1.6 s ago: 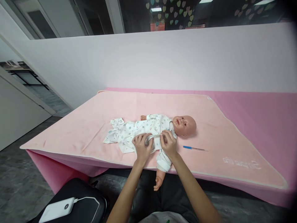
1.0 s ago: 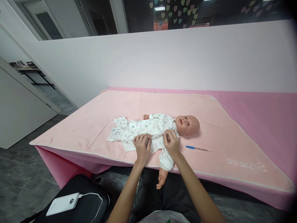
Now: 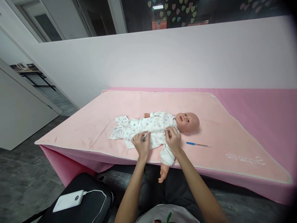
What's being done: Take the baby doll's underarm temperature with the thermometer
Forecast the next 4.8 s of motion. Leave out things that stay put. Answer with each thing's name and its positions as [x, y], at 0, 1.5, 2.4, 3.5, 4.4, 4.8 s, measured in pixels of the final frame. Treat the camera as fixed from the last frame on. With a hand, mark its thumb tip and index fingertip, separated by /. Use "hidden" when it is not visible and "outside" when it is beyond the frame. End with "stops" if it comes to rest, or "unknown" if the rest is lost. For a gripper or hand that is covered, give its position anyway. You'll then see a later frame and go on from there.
left hand: [147, 133]/[147, 133] [152, 114]/[156, 110] [159, 112]/[156, 116] [149, 114]/[152, 114] [174, 126]/[174, 122] [163, 112]/[163, 112]
right hand: [167, 131]/[165, 129] [165, 111]/[165, 112] [194, 113]/[190, 112] [200, 113]/[196, 114] [200, 114]/[197, 113] [173, 119]/[170, 119]

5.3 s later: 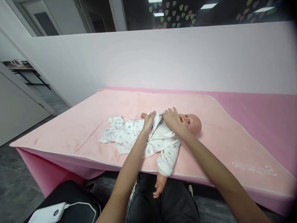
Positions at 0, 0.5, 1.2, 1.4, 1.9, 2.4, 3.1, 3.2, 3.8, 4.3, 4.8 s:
blue-tipped thermometer: hidden [172, 109] [192, 148] [190, 147] [194, 149] stops
left hand: [156, 110]/[159, 114] [171, 123]/[171, 123] [169, 122]/[170, 121] [169, 122]/[170, 121] [167, 122]/[170, 121] [169, 121]/[169, 121] [168, 123]/[170, 122] [169, 123]/[170, 122] [169, 127]/[170, 124] [167, 125]/[170, 124] [165, 127]/[166, 124]
right hand: [167, 117]/[164, 118] [197, 107]/[191, 110] [205, 151]/[203, 152] [198, 147]/[196, 141] [169, 129]/[166, 129] [171, 126]/[167, 124] [172, 126]/[168, 124] [171, 126]/[167, 123] [171, 126]/[167, 124] [170, 126]/[167, 123] [168, 128]/[165, 123]

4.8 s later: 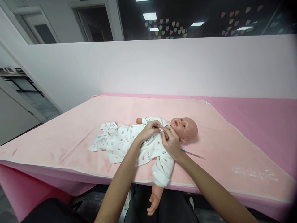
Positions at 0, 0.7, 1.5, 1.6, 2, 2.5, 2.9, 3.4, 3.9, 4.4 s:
left hand: [161, 131]/[162, 129] [160, 127]/[160, 124] [154, 137]/[156, 134] [154, 138]/[155, 135] [154, 140]/[157, 135] [152, 138]/[155, 137] [151, 138]/[154, 139] [148, 139]/[146, 142] [138, 141]/[136, 142] [140, 143]/[142, 139]
right hand: [164, 132]/[160, 127] [163, 130]/[160, 127] [159, 136]/[154, 131] [158, 137]/[154, 131] [158, 136]/[155, 134] [158, 136]/[156, 135] [158, 136]/[156, 136] [158, 135]/[155, 135] [158, 136]/[155, 133] [154, 140]/[150, 135]

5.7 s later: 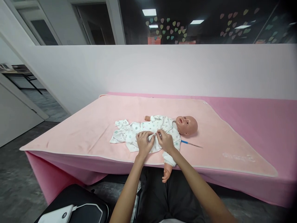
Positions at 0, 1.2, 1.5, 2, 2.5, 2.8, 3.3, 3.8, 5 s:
blue-tipped thermometer: [191, 144] [191, 144] [191, 144] [198, 140] [202, 149] [224, 143] [218, 135] [191, 137] [196, 144]
left hand: [153, 136]/[153, 135] [156, 135]/[156, 133] [152, 135]/[150, 131] [148, 134]/[145, 130] [148, 135]/[148, 133] [148, 135]/[148, 133] [148, 135]/[149, 133] [148, 135]/[149, 133] [169, 129]/[171, 127]
right hand: [157, 134]/[157, 133] [176, 133]/[172, 130] [198, 147]/[197, 145] [212, 131]/[213, 140] [203, 131]/[209, 144] [200, 130]/[206, 142] [199, 129]/[203, 141] [201, 129]/[206, 141] [175, 130]/[169, 123]

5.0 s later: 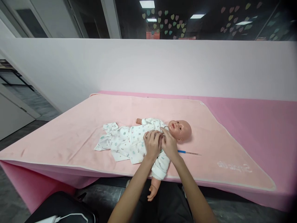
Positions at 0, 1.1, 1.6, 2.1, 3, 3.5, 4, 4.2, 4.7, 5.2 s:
left hand: [161, 136]/[162, 134] [158, 137]/[160, 137] [160, 138]/[160, 143] [159, 138]/[159, 136] [151, 141]/[151, 140] [152, 141]/[153, 141] [144, 144]/[144, 141] [143, 145]/[144, 144] stops
right hand: [166, 138]/[161, 130] [164, 137]/[160, 134] [164, 136]/[162, 134] [165, 136]/[162, 133] [162, 140]/[157, 134] [155, 140]/[153, 139] [158, 140]/[155, 137] [157, 140]/[153, 136] [147, 145]/[145, 144] [151, 143]/[148, 142]

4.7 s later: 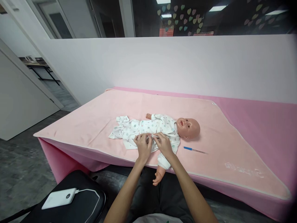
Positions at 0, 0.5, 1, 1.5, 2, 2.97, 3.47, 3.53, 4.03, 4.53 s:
blue-tipped thermometer: [194, 150] [194, 150] [194, 149] [193, 135] hidden hidden hidden hidden hidden hidden
left hand: [150, 136]/[151, 136] [149, 136]/[150, 135] [158, 130]/[160, 127] [158, 111]/[158, 114] [164, 113]/[163, 111] [160, 114]/[158, 112] [156, 114]/[154, 118] [155, 114]/[154, 119] [153, 115]/[153, 119] [146, 113]/[147, 114]
right hand: [154, 137]/[153, 136] [158, 136]/[156, 135] [203, 154]/[200, 149] [205, 141]/[202, 139] [170, 116]/[170, 114] [181, 123]/[177, 123] [195, 119]/[193, 119] [196, 120]/[193, 121] [202, 120]/[200, 118] [199, 119]/[195, 118]

